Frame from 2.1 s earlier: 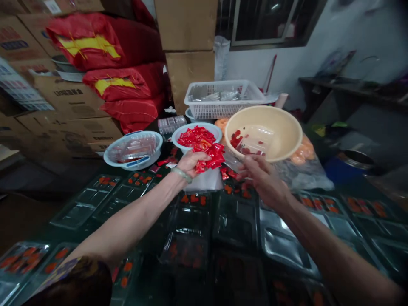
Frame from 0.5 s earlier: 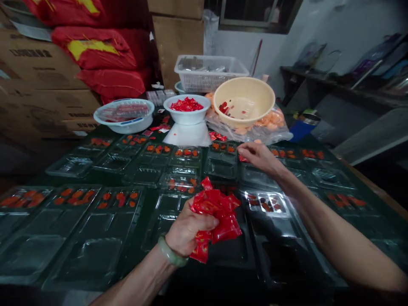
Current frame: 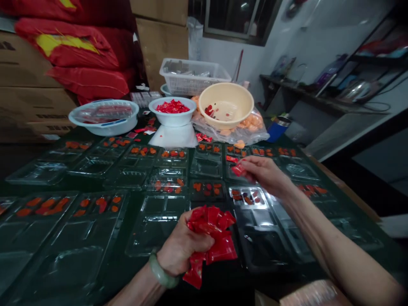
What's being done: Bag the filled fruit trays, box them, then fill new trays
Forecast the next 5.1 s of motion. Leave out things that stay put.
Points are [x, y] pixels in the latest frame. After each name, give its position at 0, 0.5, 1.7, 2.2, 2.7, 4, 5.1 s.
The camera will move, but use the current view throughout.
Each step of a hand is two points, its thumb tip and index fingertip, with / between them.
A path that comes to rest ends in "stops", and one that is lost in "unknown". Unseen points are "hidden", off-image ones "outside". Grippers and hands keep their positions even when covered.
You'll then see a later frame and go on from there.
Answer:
bunch of red sachets: [210, 237] [214, 219] [235, 217] [238, 215] [237, 204] [256, 220] [256, 215]
red sachet: [238, 171] [243, 161] stops
red sachet: hidden hidden hidden [261, 192] [274, 159] [280, 160] [280, 160]
red sachet: hidden hidden hidden hidden hidden [293, 160] [309, 162]
left hand: [221, 241]/[216, 218] [221, 224]/[217, 202] [243, 221]/[234, 216] [244, 217]/[240, 204] [244, 209]/[239, 204] [264, 223]/[256, 209] [263, 214]/[251, 207]
right hand: [239, 163]/[241, 167] [244, 156]/[248, 156] [263, 152]/[269, 154] [259, 194]/[263, 200] [278, 159]/[282, 160] [296, 155]/[305, 156] [312, 157]/[306, 156]

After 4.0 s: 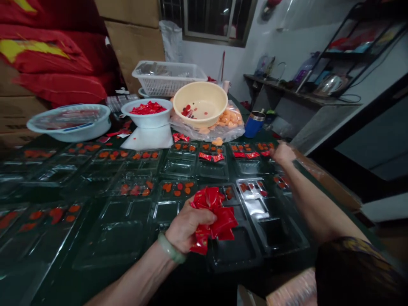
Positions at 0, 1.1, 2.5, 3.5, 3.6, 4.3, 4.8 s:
bunch of red sachets: [212, 217] [214, 211] [231, 245] [228, 241] [227, 240] [195, 222] [188, 223]
red sachet: [266, 153] [276, 153] stops
red sachet: hidden hidden hidden [313, 196] [311, 195] [304, 200] [304, 200]
red sachet: hidden [235, 242] [235, 242] [235, 242] [235, 242] [235, 242] [237, 222]
left hand: [218, 219]/[214, 206] [221, 210]/[212, 204] [241, 247]/[234, 228] [233, 238]/[225, 219] [233, 238]/[225, 219] [198, 221]/[192, 205] [191, 222]/[186, 205]
right hand: [270, 148]/[276, 148] [286, 149]/[282, 149] [292, 191]/[304, 194] [323, 195]/[323, 198] [317, 195]/[318, 198] [254, 231]/[253, 231] [241, 225]/[237, 228]

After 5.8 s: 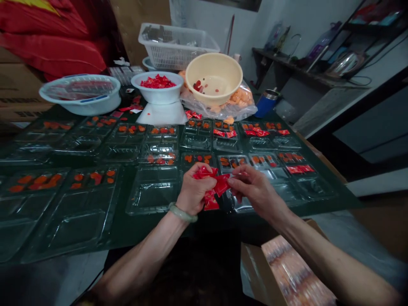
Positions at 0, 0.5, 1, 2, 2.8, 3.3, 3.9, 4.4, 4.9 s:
bunch of red sachets: [206, 185] [193, 197] [215, 210] [228, 221] [197, 206] [137, 198] [148, 182] [148, 182] [138, 186]
red sachet: [241, 177] [236, 178] [231, 180] stops
red sachet: [222, 184] [236, 179] [247, 176] stops
red sachet: hidden hidden [237, 200] [266, 174] stops
red sachet: hidden hidden hidden [233, 201] [279, 172] stops
red sachet: hidden hidden hidden hidden hidden [181, 165] [196, 131] [193, 130] [193, 130]
red sachet: hidden hidden hidden hidden hidden hidden hidden [151, 156] [188, 124]
left hand: [219, 182]/[210, 174] [201, 191]/[192, 180] [228, 203]/[217, 192] [246, 222]/[250, 204] [209, 191]/[205, 179] [150, 186]/[149, 181] [152, 162]/[151, 158] [154, 159]/[152, 158] [145, 166]/[142, 163]
right hand: [224, 180]/[232, 177] [235, 175]/[233, 179] [251, 193]/[252, 199] [240, 200]/[239, 206] [221, 183]/[223, 197] [186, 159]/[196, 162] [193, 129]/[198, 132] [163, 150]/[170, 158] [196, 123]/[195, 126]

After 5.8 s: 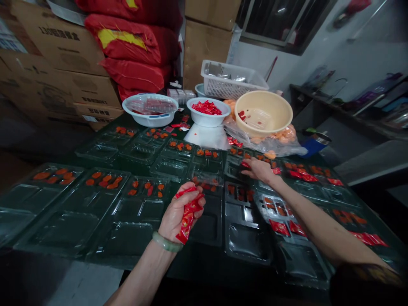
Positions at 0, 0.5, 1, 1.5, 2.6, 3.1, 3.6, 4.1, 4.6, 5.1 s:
bunch of red sachets: [189, 212] [189, 212] [185, 211] [186, 200] [181, 205] [172, 208] [193, 238] [200, 219] [196, 198] [189, 203]
red sachet: hidden hidden hidden [189, 195] [216, 163] stops
red sachet: hidden hidden hidden hidden [183, 191] [199, 160] stops
red sachet: hidden hidden hidden hidden hidden hidden [202, 210] [251, 173] [227, 198] [209, 205]
left hand: [199, 192]/[191, 185] [200, 193]/[192, 187] [193, 188]/[187, 183] [186, 186]/[179, 181] [195, 194]/[188, 186] [169, 185]/[171, 190] [200, 205]/[202, 216] [203, 197]/[208, 200] [199, 183]/[203, 183] [187, 186]/[192, 188]
right hand: [244, 170]/[245, 162] [240, 155]/[237, 158] [239, 161]/[241, 159] [185, 222]/[182, 220] [188, 192]/[193, 195] [205, 157]/[206, 157] [196, 213]/[201, 216] [253, 174]/[259, 178] [232, 197]/[237, 202] [205, 215]/[209, 205]

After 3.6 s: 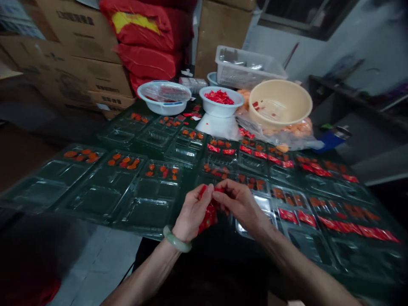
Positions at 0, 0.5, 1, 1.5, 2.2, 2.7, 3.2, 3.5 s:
bunch of red sachets: [208, 214] [212, 200] [209, 182] [202, 186] [183, 194] [210, 216] [216, 200] [217, 200]
red sachet: [215, 192] [263, 163] [238, 185] [221, 189] [222, 188] [223, 187] [223, 187] hidden
red sachet: hidden hidden hidden hidden hidden [226, 222] [262, 200] [265, 206]
left hand: [214, 186]/[215, 197] [216, 181]/[220, 184] [212, 168]/[216, 168] [201, 170]/[206, 172] [182, 182]/[187, 176] [225, 207]/[220, 207] [217, 187]/[219, 186] [220, 192]/[217, 184]
right hand: [212, 192]/[215, 197] [266, 163]/[272, 167] [244, 183]/[248, 188] [219, 196]/[222, 188] [212, 182]/[208, 184] [218, 204]/[221, 208] [269, 198]/[272, 199] [221, 206]/[225, 207]

